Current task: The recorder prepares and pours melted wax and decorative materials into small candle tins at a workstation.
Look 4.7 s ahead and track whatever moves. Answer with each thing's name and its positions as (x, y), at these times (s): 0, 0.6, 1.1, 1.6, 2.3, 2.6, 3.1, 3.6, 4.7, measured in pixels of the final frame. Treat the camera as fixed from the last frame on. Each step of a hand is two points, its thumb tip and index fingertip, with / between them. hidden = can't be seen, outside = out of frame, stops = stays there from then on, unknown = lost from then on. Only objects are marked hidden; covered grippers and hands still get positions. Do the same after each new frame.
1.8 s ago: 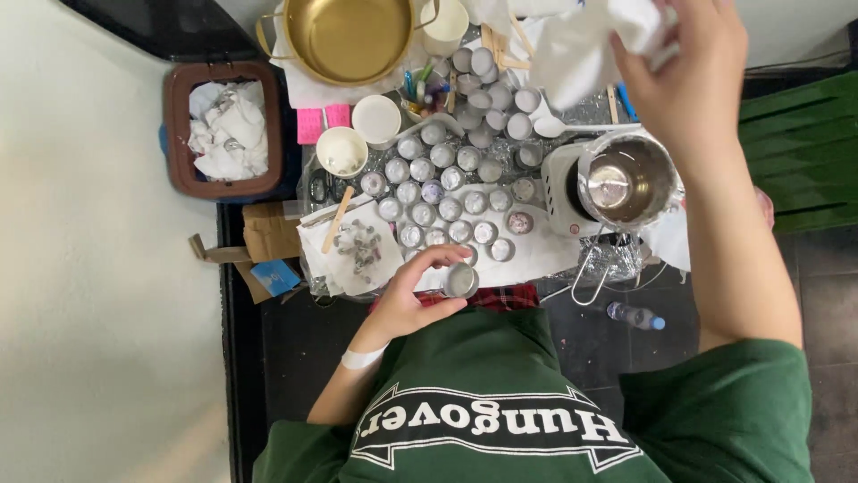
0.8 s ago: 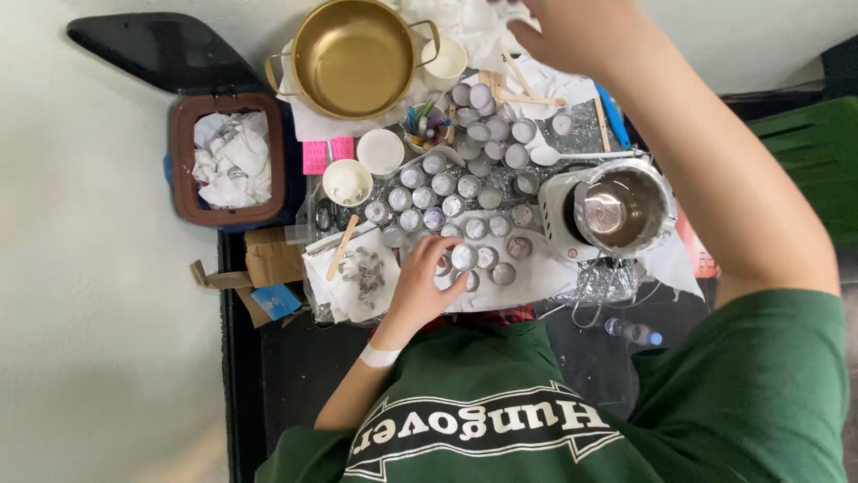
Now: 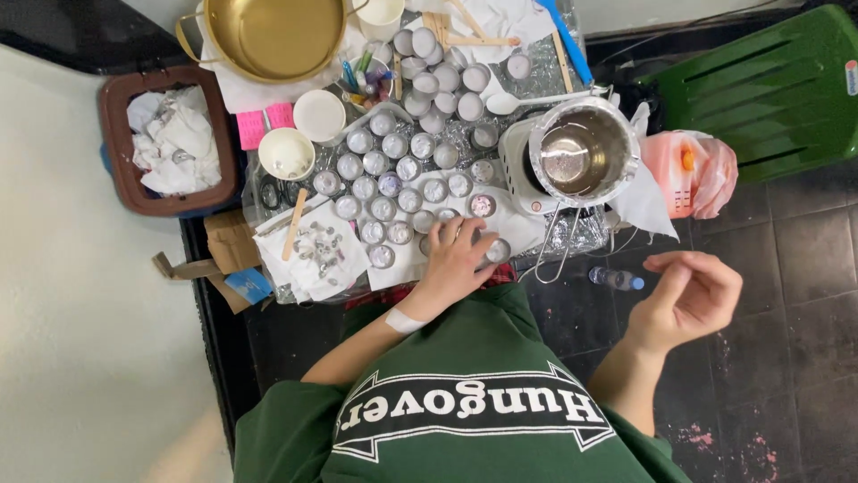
long white plastic spoon: (542, 101) (542, 101) (542, 101) (542, 101) (529, 100) (520, 90) (565, 142) (371, 211) (357, 214)
left hand: (493, 266)/(493, 236) (470, 252)/(468, 228) (460, 257)/(462, 230) (441, 246)/(438, 225) (424, 257)/(419, 236) (433, 260)/(430, 241) (455, 263)/(463, 245) (417, 253)/(427, 264) (400, 255)/(406, 262)
right hand: (685, 256)/(693, 258) (614, 235)/(614, 232) (616, 225)/(617, 227) (730, 152)/(737, 135) (570, 91)/(568, 80) (581, 77)/(579, 69) (623, 228)/(627, 254) (631, 232)/(619, 229) (562, 220)/(587, 214)

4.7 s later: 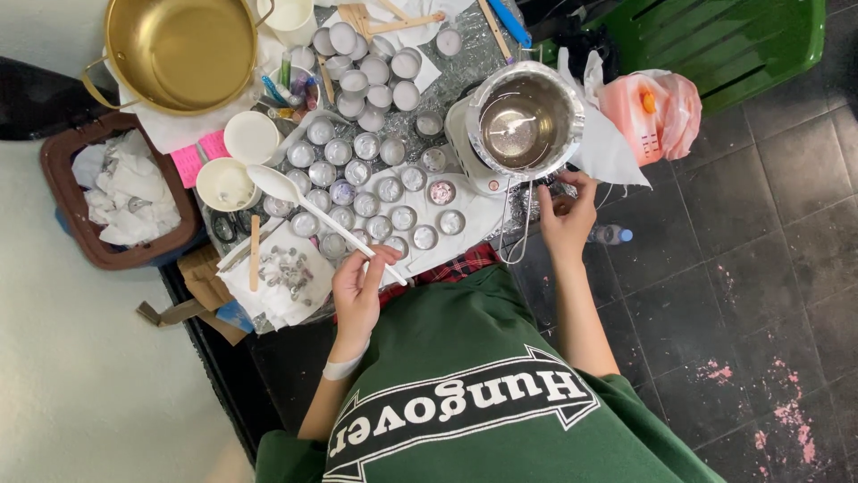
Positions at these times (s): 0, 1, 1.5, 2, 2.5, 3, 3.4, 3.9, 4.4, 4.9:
long white plastic spoon: (330, 223) (438, 199) (602, 154) (577, 140) (575, 142) (595, 141) (604, 146) (582, 173) (568, 198) (585, 173)
small round candle tin: (424, 237) (424, 237) (424, 237) (424, 237) (424, 237) (425, 242) (424, 205) (466, 156) (466, 166) (444, 184)
left hand: (381, 256)/(389, 262) (467, 248)/(484, 250) (400, 255)/(395, 240) (401, 255)/(392, 236) (398, 235)/(389, 221) (432, 262)/(422, 229) (433, 223)/(420, 187) (479, 176)/(463, 138) (479, 185)/(453, 130) (456, 202)/(440, 161)
right hand: (542, 188)/(566, 177) (463, 278)/(467, 268) (669, 165)/(664, 159) (649, 149)/(640, 145) (655, 149)/(641, 148) (684, 159)/(666, 155) (693, 166)/(676, 160) (683, 185)/(660, 185) (667, 219)/(655, 207) (694, 190)/(669, 188)

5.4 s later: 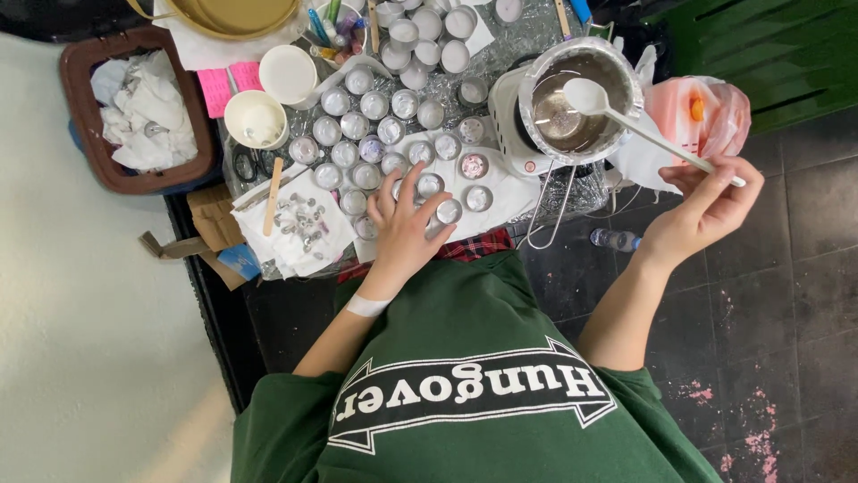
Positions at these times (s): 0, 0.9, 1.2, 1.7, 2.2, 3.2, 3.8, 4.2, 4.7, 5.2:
long white plastic spoon: (652, 137) (647, 141) (624, 142) (510, 138) (480, 150) (543, 163) (546, 192) (540, 207) (522, 214) (556, 181)
steel wax melting pot with wire handle: (578, 101) (578, 95) (538, 104) (420, 135) (399, 151) (414, 147) (382, 135) (372, 143) (378, 144) (385, 148)
left hand: (452, 229)/(447, 200) (547, 188)/(566, 195) (503, 188)/(508, 201) (418, 231)/(421, 231) (404, 243)/(406, 244) (405, 239)/(410, 241) (383, 233)/(390, 238) (379, 238)/(386, 241) (383, 241)/(389, 243) (393, 246)/(392, 247)
right hand: (731, 169)/(718, 163) (719, 174)/(707, 166) (704, 173)/(692, 165) (582, 130)/(570, 129) (556, 126)/(538, 134) (626, 161)/(608, 161) (623, 187)/(607, 190) (606, 208)/(595, 208) (577, 222)/(569, 222) (643, 183)/(625, 181)

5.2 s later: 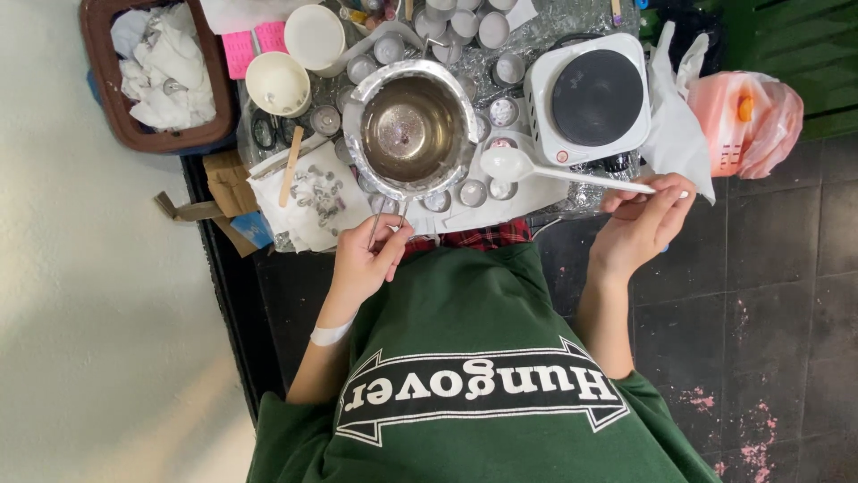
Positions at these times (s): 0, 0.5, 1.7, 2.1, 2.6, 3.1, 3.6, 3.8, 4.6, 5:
long white plastic spoon: (585, 178) (513, 162) (564, 191) (560, 204) (551, 215) (559, 202) (564, 157) (539, 157) (535, 171) (566, 181)
steel wax melting pot with wire handle: (410, 129) (421, 134) (402, 125) (400, 124) (402, 124) (403, 124) (412, 130) (425, 136) (451, 146) (450, 146)
left hand: (407, 231)/(406, 231) (411, 234)/(412, 233) (401, 226)/(404, 226) (398, 224)/(402, 225) (397, 225)/(403, 225) (398, 225)/(405, 225) (407, 228)/(409, 228) (416, 233)/(414, 232) (425, 239)/(427, 237) (426, 238)/(428, 236)
right hand: (680, 190)/(660, 186) (584, 169)/(573, 162) (650, 201)/(630, 198) (640, 212)/(623, 211) (618, 243)/(610, 236) (633, 214)/(620, 211) (666, 173)/(647, 163) (613, 178)/(601, 168) (619, 173)/(599, 172) (650, 189)/(630, 187)

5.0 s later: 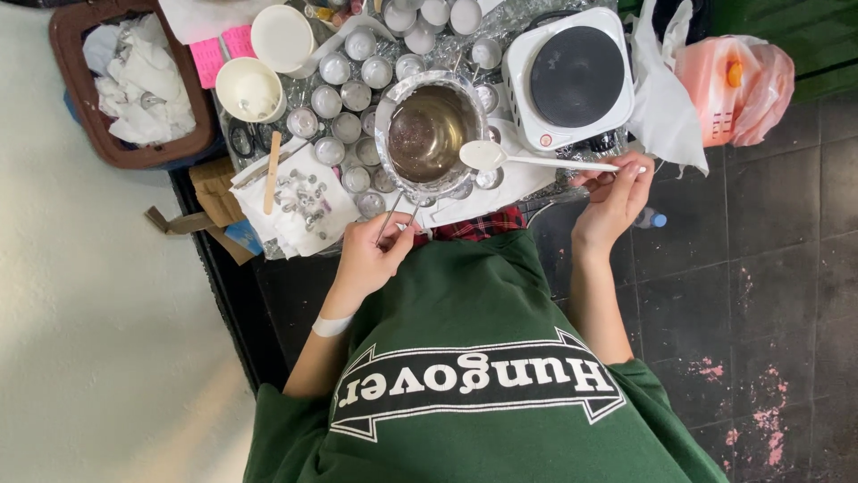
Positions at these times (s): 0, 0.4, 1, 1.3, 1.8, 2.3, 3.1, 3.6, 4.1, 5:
long white plastic spoon: (552, 162) (575, 171) (575, 185) (573, 195) (592, 176) (534, 163) (540, 157) (578, 175) (580, 187) (579, 183)
steel wax melting pot with wire handle: (430, 134) (422, 132) (413, 129) (414, 129) (422, 130) (429, 136) (426, 133) (410, 120) (410, 120) (400, 119)
left hand: (413, 230)/(414, 228) (408, 227)/(410, 226) (401, 226)/(405, 224) (402, 226)/(405, 224) (409, 228)/(412, 225) (413, 231)/(415, 230) (412, 229)/(414, 227) (402, 222)/(407, 219) (403, 222)/(408, 219) (395, 221)/(400, 218)
right hand: (639, 165)/(618, 164) (663, 178)/(643, 174) (651, 198)/(640, 193) (646, 222)/(635, 213) (681, 186)/(662, 183) (610, 178)/(599, 170) (632, 157)/(611, 155) (669, 183)/(646, 180) (659, 198)/(645, 193) (658, 192)/(645, 187)

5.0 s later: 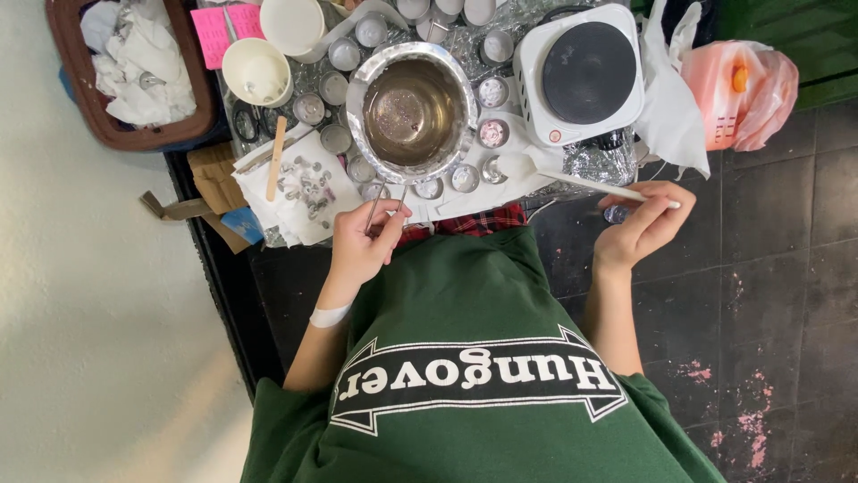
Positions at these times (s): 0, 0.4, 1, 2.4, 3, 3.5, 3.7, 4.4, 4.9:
long white plastic spoon: (587, 184) (572, 143) (494, 137) (537, 158) (527, 163) (517, 168) (517, 167) (530, 139) (493, 137)
steel wax melting pot with wire handle: (410, 113) (401, 111) (403, 114) (364, 107) (368, 110) (369, 110) (369, 109) (383, 114) (393, 116)
left hand: (401, 216)/(406, 213) (394, 214)/(399, 212) (395, 215)/(400, 215) (374, 212)/(379, 207) (375, 213)/(382, 210) (376, 213)/(382, 211) (376, 213)/(381, 211) (383, 216)/(388, 212) (389, 219)/(393, 216)
right hand: (666, 196)/(652, 191) (669, 158)/(652, 153) (568, 132)/(558, 130) (620, 161)/(603, 158) (595, 173)/(584, 166) (577, 189)/(572, 179) (578, 182)/(574, 174) (620, 145)/(609, 138) (565, 135)/(553, 130)

